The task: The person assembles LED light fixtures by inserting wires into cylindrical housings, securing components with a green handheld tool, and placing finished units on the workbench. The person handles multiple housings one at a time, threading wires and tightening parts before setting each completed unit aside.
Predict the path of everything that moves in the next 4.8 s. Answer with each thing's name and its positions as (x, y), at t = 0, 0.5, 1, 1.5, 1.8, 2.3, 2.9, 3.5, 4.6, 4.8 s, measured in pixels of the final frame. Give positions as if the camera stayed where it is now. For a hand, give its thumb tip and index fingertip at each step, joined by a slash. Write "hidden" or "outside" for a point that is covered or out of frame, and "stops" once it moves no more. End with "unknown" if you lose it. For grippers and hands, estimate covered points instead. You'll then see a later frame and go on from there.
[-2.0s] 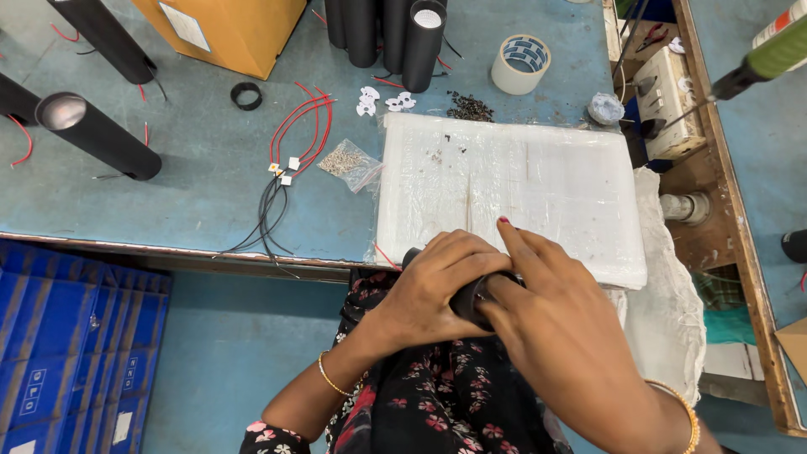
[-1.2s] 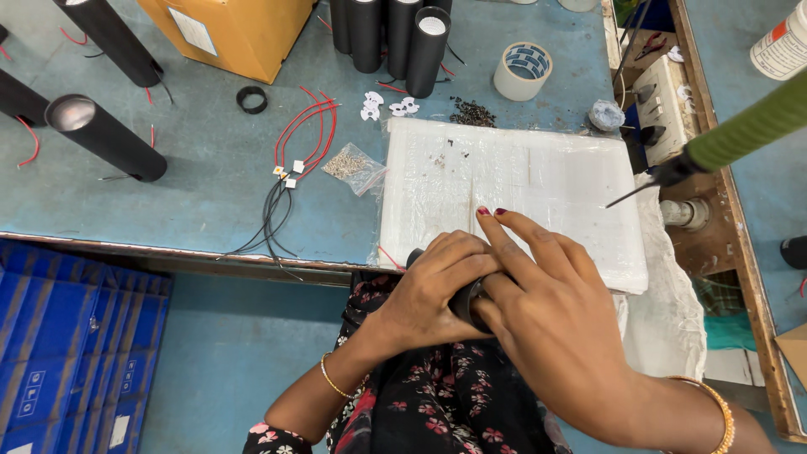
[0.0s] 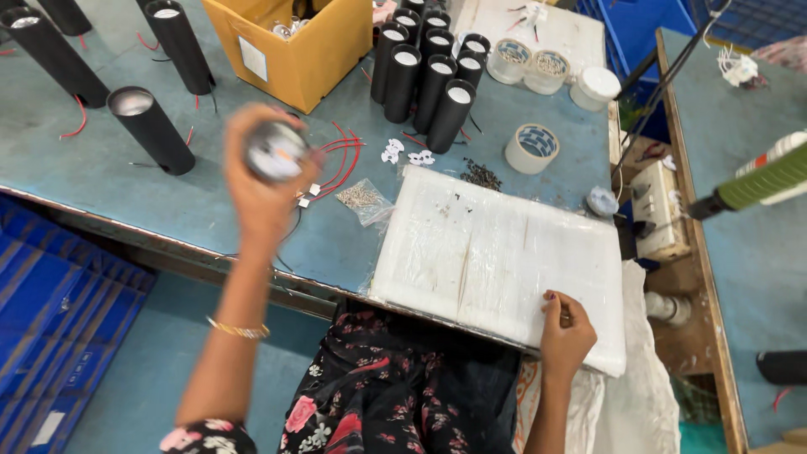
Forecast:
black cylindrical housing: (275, 151) (201, 126) (120, 66) stops
black cylindrical housing: hidden hidden hidden outside outside outside outside (699, 425) (423, 289) (423, 278)
left hand: (322, 162)/(279, 123) (225, 113)/(190, 88) (234, 190)/(189, 156) (384, 294)/(392, 292) (390, 308)/(397, 308) (405, 309)/(409, 309) (418, 284)/(419, 285) (388, 292)/(398, 276) (390, 272)/(418, 229) (397, 270)/(412, 224)
right hand: (556, 299)/(554, 293) (544, 294)/(542, 296) (520, 296)/(520, 297) (474, 307)/(477, 307) (474, 324)/(476, 324) (641, 421)/(627, 405) outside outside (386, 271)/(424, 236) (388, 278)/(425, 242)

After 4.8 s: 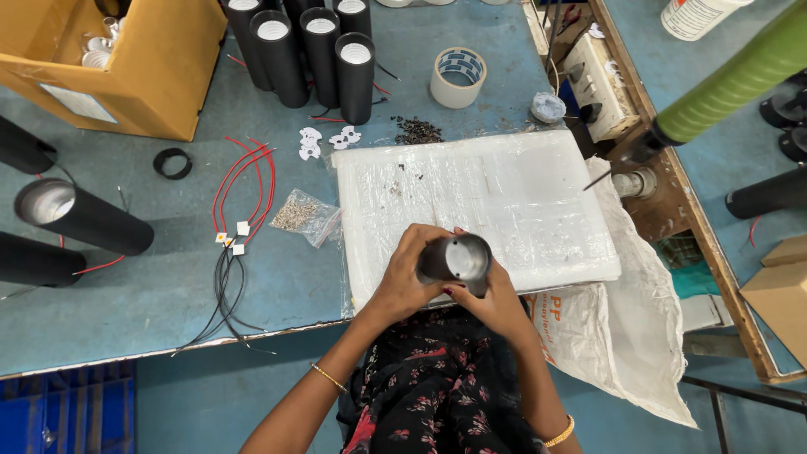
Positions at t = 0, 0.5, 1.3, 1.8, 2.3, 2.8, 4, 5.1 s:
black cylindrical housing: (454, 259) (445, 275) (455, 278) (468, 250) (465, 234) (463, 241) (460, 283) (460, 283)
LED chip with red and black wires: (222, 238) (222, 238) (222, 238) (222, 238) (218, 239) (215, 240) (450, 362) (482, 315)
left hand: (454, 283)/(448, 237) (449, 292)/(447, 247) (445, 290)/(452, 250) (451, 284)/(446, 236) (245, 228)/(230, 221) (216, 241)/(198, 251) (408, 385)/(395, 378) (375, 356)/(389, 308)
right hand: (446, 292)/(460, 242) (444, 288)/(451, 246) (445, 279)/(461, 244) (427, 268)/(464, 249) (426, 266)/(469, 245) (425, 274)/(467, 252) (507, 358)/(523, 317) (595, 312)/(602, 295)

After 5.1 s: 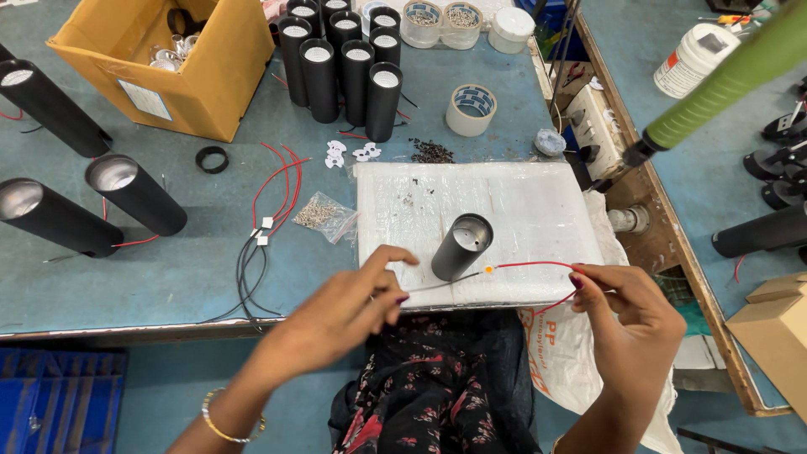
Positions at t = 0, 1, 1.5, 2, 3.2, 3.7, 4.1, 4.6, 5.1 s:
LED chip with red and black wires: (488, 270) (449, 182) (458, 237) (464, 280) (453, 318) (455, 324) (447, 322) (451, 318) (450, 287)
left hand: (403, 295)/(415, 263) (448, 194)/(445, 201) (473, 206)/(467, 213) (473, 217)/(463, 224) (447, 257)/(437, 254) (451, 265)/(448, 267) (445, 265)/(448, 260) (454, 261)/(451, 260) (452, 278)/(448, 245)
right hand: (575, 279)/(581, 266) (520, 224)/(522, 214) (498, 228)/(498, 216) (524, 253)/(528, 246) (472, 274)/(472, 261) (466, 265)/(466, 256) (463, 264)/(460, 256) (466, 262)/(464, 254) (465, 244)/(468, 239)

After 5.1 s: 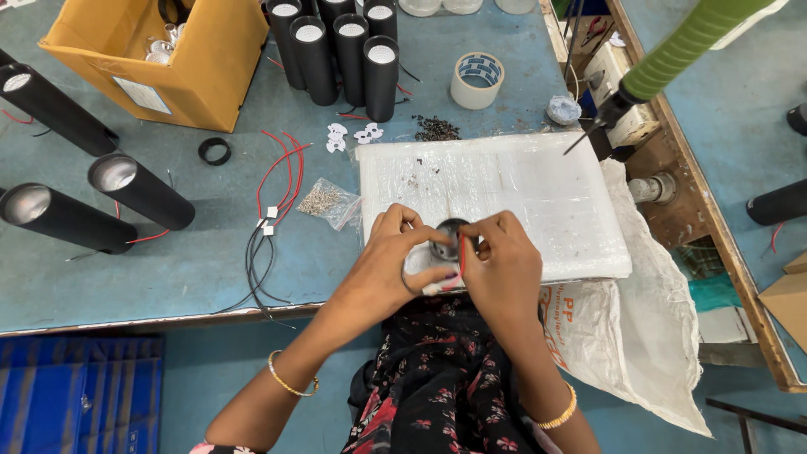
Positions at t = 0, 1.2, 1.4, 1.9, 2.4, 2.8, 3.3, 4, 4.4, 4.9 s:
LED chip with red and black wires: (446, 285) (460, 197) (453, 203) (468, 223) (514, 217) (464, 258) (453, 301) (464, 312) (471, 309) (449, 331)
left hand: (449, 275)/(445, 241) (418, 214)/(419, 209) (434, 213)/(438, 198) (434, 204)/(441, 188) (469, 187)/(471, 168) (449, 220)/(455, 208) (408, 259)/(408, 253) (426, 261)/(425, 252) (431, 264)/(433, 251) (428, 300)/(441, 247)
right hand: (464, 237)/(467, 232) (465, 222)/(472, 221) (466, 226)/(470, 219) (473, 209)/(478, 209) (469, 214)/(472, 212) (467, 230)/(471, 220) (445, 241)/(450, 233) (445, 255)/(445, 238) (452, 251)/(452, 236) (454, 251)/(457, 239)

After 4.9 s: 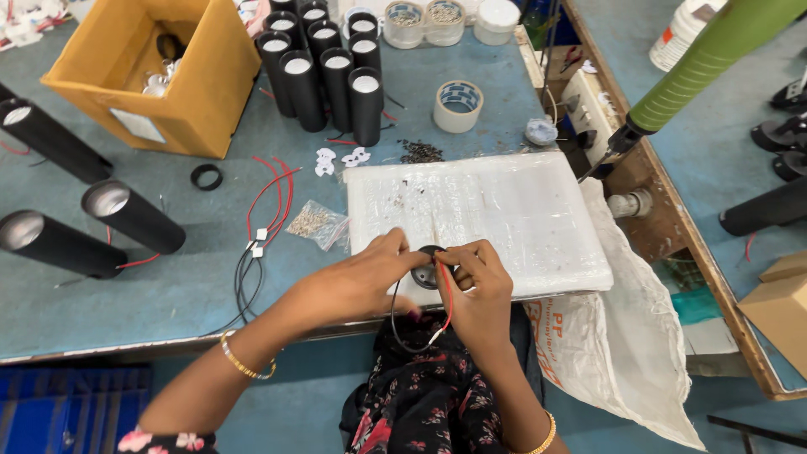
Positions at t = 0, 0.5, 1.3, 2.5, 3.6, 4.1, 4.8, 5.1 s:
black cylindrical housing: (427, 267) (427, 267) (427, 267) (452, 261) (446, 246) stops
LED chip with red and black wires: (435, 337) (448, 326) (510, 298) (519, 300) (467, 270) (466, 237) (467, 222) (467, 222)
left hand: (415, 309)/(426, 261) (422, 269)/(424, 267) (453, 265)/(456, 251) (457, 288)/(437, 240) (454, 286)/(456, 244) (438, 236)/(442, 218) (440, 240)/(438, 219) (440, 228)/(441, 221)
right hand: (437, 265)/(440, 253) (436, 267)/(438, 250) (465, 266)/(465, 251) (483, 278)/(481, 265) (453, 261)/(451, 248) (476, 241)/(475, 224) (479, 231)/(479, 223) (483, 228)/(482, 220)

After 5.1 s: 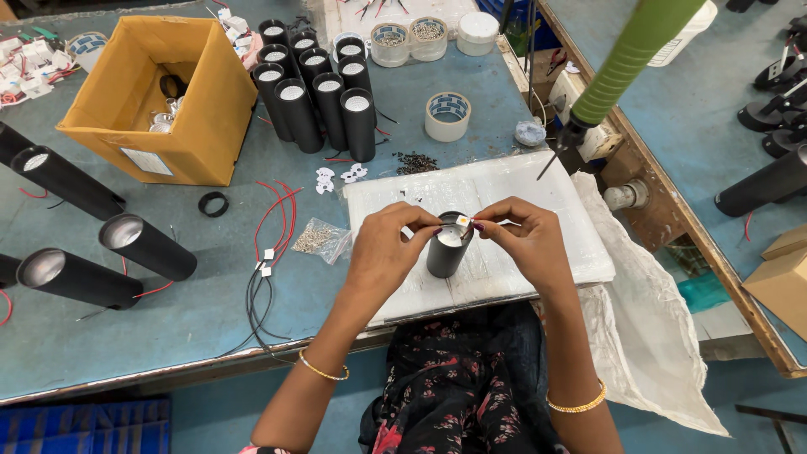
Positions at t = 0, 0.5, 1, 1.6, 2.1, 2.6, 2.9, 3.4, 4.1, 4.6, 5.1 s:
LED chip with red and black wires: (463, 221) (451, 220) (453, 218) (454, 215) (455, 212) (446, 211) (442, 214) (445, 205) stops
left hand: (437, 228)/(438, 222) (440, 231)/(441, 217) (446, 221)/(450, 212) (441, 230)/(444, 226) (446, 217)/(450, 211) (437, 217)/(440, 210) (432, 219)/(435, 214) (434, 211)/(438, 207) stops
right hand: (479, 225)/(477, 219) (470, 228)/(468, 220) (447, 272)/(454, 213) (454, 339)/(443, 266) outside/(483, 433) outside (560, 140)/(562, 130) (540, 129)/(542, 123) (541, 115)/(535, 112) (533, 103)/(538, 105) (541, 107)/(540, 115)

